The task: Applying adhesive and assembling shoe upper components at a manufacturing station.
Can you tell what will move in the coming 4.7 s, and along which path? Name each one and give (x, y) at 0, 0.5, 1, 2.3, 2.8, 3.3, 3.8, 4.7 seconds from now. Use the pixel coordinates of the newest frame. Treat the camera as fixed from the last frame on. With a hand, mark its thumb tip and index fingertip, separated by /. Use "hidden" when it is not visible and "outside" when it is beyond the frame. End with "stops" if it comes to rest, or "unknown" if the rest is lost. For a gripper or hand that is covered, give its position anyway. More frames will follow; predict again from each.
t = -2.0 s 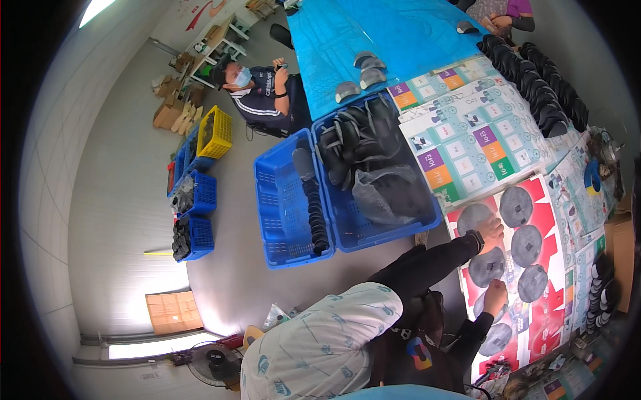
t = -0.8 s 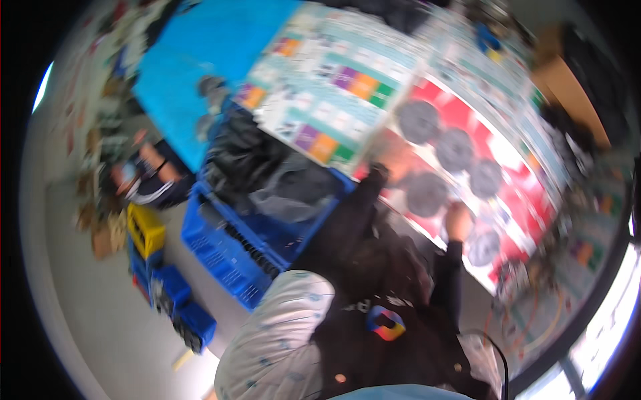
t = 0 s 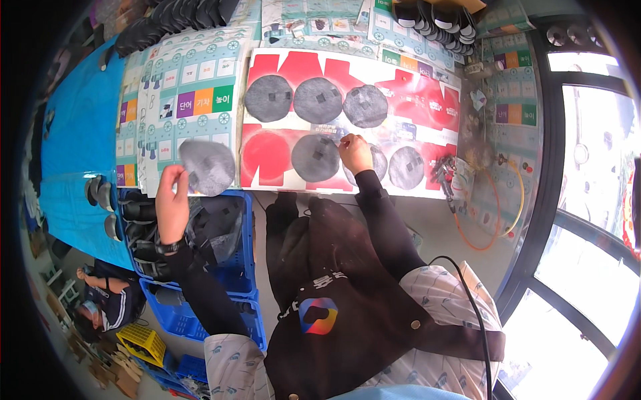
round gray fabric piece: (207, 166) (207, 181) (177, 186) (167, 170) (160, 169) stops
round gray fabric piece: (316, 157) (324, 156) (279, 139) (172, 68) (165, 74) stops
round gray fabric piece: (268, 98) (268, 98) (268, 98) (268, 98) (268, 98) (268, 98) (275, 99) (204, 122)
round gray fabric piece: (317, 100) (317, 100) (317, 100) (317, 100) (317, 100) (317, 100) (324, 102) (269, 63)
left hand: (187, 173)/(185, 170) (186, 191)/(183, 183) (157, 192)/(155, 184) (163, 190)/(162, 189) (205, 149)/(199, 137) (276, 98)/(289, 90) (294, 111)/(292, 107) (185, 119)/(181, 108)
right hand: (341, 141)/(342, 140) (339, 142)/(346, 142) (286, 113)/(286, 118) (180, 72)/(182, 64) (351, 97)/(352, 92) (340, 99)/(342, 99) (333, 96)/(339, 103) (285, 48)/(284, 51)

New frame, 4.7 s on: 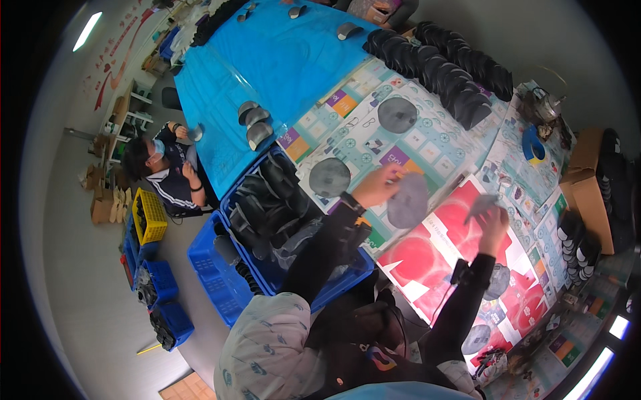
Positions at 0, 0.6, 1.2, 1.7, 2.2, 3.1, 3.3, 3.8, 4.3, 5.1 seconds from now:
round gray fabric piece: (408, 200) (357, 130) (350, 137) (358, 138) (318, 143) (344, 143) stops
round gray fabric piece: (482, 208) (438, 146) (433, 149) stops
round gray fabric piece: (459, 316) (459, 316) (459, 316) (459, 316) (459, 316) (459, 316) (459, 316) (459, 316) (459, 316) (447, 287)
round gray fabric piece: (477, 339) (477, 339) (477, 339) (477, 339) (477, 339) (477, 339) (477, 339) (477, 339) (474, 335) (495, 334)
left hand: (398, 184)/(401, 170) (334, 143)/(335, 139) (343, 139)/(336, 136) (356, 150)/(358, 151) (332, 161)/(329, 149) (404, 227)/(406, 225) (449, 289)/(453, 283) (462, 312)/(475, 311) (469, 310)/(470, 307) (430, 275)/(431, 270)
right hand: (495, 203)/(491, 202) (450, 157)/(455, 155) (454, 162)/(458, 155) (386, 215)/(406, 113) (348, 263)/(351, 160) (425, 319)/(429, 311) (469, 350)/(469, 349) (481, 348)/(485, 345) (484, 339)/(484, 339) (504, 331)/(500, 328)

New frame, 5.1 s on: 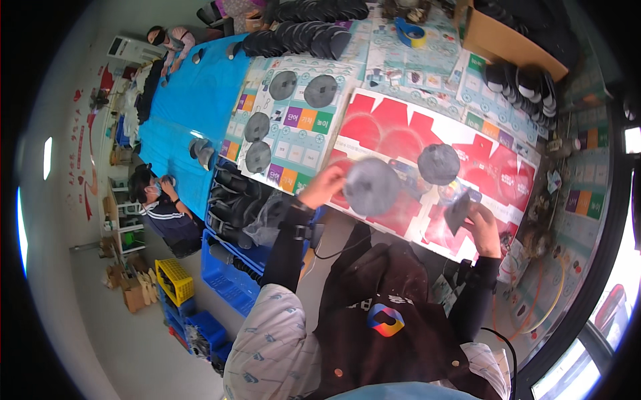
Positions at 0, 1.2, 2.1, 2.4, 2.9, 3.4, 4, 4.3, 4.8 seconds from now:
round gray fabric piece: (256, 127) (256, 127) (251, 123) (267, 122) stops
round gray fabric piece: (372, 186) (295, 174) stops
round gray fabric piece: (458, 212) (319, 131) (314, 133) stops
round gray fabric piece: (438, 164) (438, 164) (438, 164) (438, 164) (438, 164) (438, 164) (438, 164) (438, 164) (322, 114)
left hand: (345, 181)/(347, 178) (274, 172)/(267, 167) (246, 118)/(248, 118) (254, 127)/(254, 123) (256, 124)/(256, 127) (255, 131)/(248, 138) (260, 168)/(258, 163) (267, 183)/(265, 181) (276, 190)/(276, 188)
right hand: (470, 206)/(466, 206) (331, 131)/(331, 125) (450, 163)/(450, 160) (473, 177)/(474, 172) (456, 158)/(459, 148) (443, 150)/(442, 141) (441, 148)/(441, 143) (441, 149)/(443, 145) (340, 106)/(344, 103)

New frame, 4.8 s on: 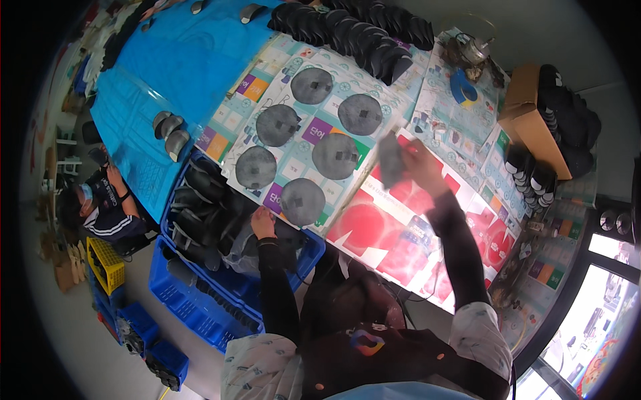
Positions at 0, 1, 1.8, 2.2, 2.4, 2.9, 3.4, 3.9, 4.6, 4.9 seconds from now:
round gray fabric piece: (255, 167) (261, 165) (203, 97) (207, 100) (188, 116) (188, 116) (188, 116) hidden hidden hidden
round gray fabric piece: (311, 85) (315, 83) (173, 47) (174, 75) (167, 85) (167, 85) hidden hidden hidden hidden
round gray fabric piece: (277, 125) (283, 122) (180, 74) (185, 90) (173, 102) (173, 102) (173, 102) hidden hidden hidden
round gray fabric piece: (360, 114) (362, 110) (207, 17) (197, 46) (182, 62) (107, 215) hidden hidden hidden hidden
round gray fabric piece: (302, 201) (308, 199) (244, 59) (237, 65) (209, 82) (209, 82) (209, 82) hidden hidden hidden
round gray fabric piece: (335, 156) (341, 152) (223, 32) (213, 52) (206, 62) (206, 62) hidden hidden hidden hidden
round gray fabric piece: (391, 160) (323, 119) (195, 43) (193, 66) (186, 76) (186, 76) hidden hidden hidden hidden
teal printed cardboard sheet: (309, 138) (308, 137) (206, 57) (204, 75) (191, 85) stops
stack of curved black shoe pieces: hidden hidden hidden hidden hidden hidden hidden (217, 206) (187, 240) (218, 334)
left hand: (267, 206)/(265, 202) (265, 193)/(270, 192) (235, 92)/(232, 88) (233, 87)/(236, 84) (255, 113)/(252, 104) (195, 360)/(185, 347) outside (272, 376)/(272, 373) (240, 356)/(234, 351) (219, 337)/(208, 330)
right hand: (403, 152)/(405, 148) (369, 122)/(371, 110) (461, 197)/(460, 188) (447, 212)/(447, 207) (418, 218)/(416, 210) (315, 366)/(285, 351) (243, 280)/(242, 264) (205, 201)/(221, 186) (184, 232)/(175, 232) (218, 334)/(210, 327)

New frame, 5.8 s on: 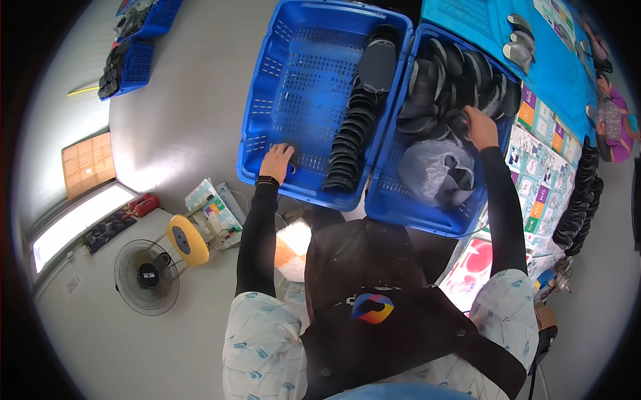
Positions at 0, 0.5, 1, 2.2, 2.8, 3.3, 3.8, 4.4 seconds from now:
clear plastic bag of dark fabric pieces: (437, 173) (437, 173) (437, 173) (437, 173) (447, 170) (442, 168) (470, 186) (465, 180)
stack of curved black shoe pieces: (287, 165) (277, 159) (276, 154) (388, 189) hidden hidden hidden (423, 195)
stack of curved black shoe pieces: (459, 122) (296, 116) (259, 118) (408, 192) hidden hidden hidden hidden
left hand: (286, 155)/(292, 147) (270, 156)/(277, 148) (266, 155)/(271, 145) (387, 173)/(386, 160) (435, 180)/(442, 171) (440, 183)/(446, 177) (437, 185)/(436, 184) (442, 140)/(441, 141)
right hand: (468, 118)/(466, 110) (322, 115)/(331, 108) (287, 117)/(292, 112) (478, 105)/(463, 107) (468, 176)/(471, 176) (450, 201)/(455, 195) (482, 212)/(490, 209) (469, 178)/(469, 174)

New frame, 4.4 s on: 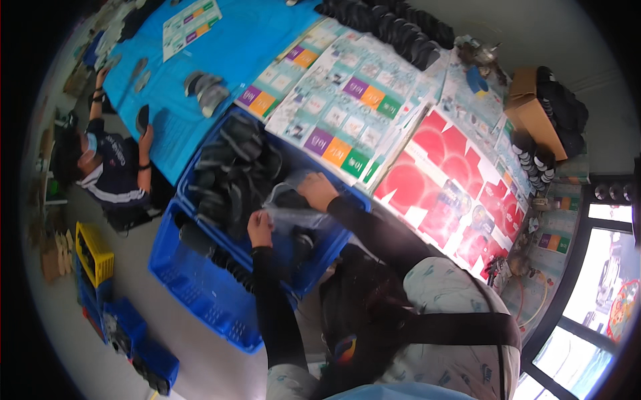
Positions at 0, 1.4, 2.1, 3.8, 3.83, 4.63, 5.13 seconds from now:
clear plastic bag of dark fabric pieces: (295, 203) (360, 132) stops
stack of curved black shoe pieces: (303, 243) (303, 240) (313, 263) (312, 252) (310, 258) (316, 251) (308, 259)
stack of curved black shoe pieces: hidden (293, 228) (300, 257) (300, 240) (297, 246) (300, 246) (296, 255)
left hand: (264, 209)/(266, 209) (295, 242)/(285, 240) (304, 263)/(296, 255) (307, 256)/(281, 255) (307, 258)/(283, 256) (299, 254)/(282, 258) (303, 263)/(284, 266)
right hand: (304, 191)/(302, 188) (287, 225)/(291, 221) (282, 247)/(276, 242) (307, 242)/(290, 234) (307, 243)/(289, 236) (298, 243)/(293, 240) (307, 259)/(290, 249)

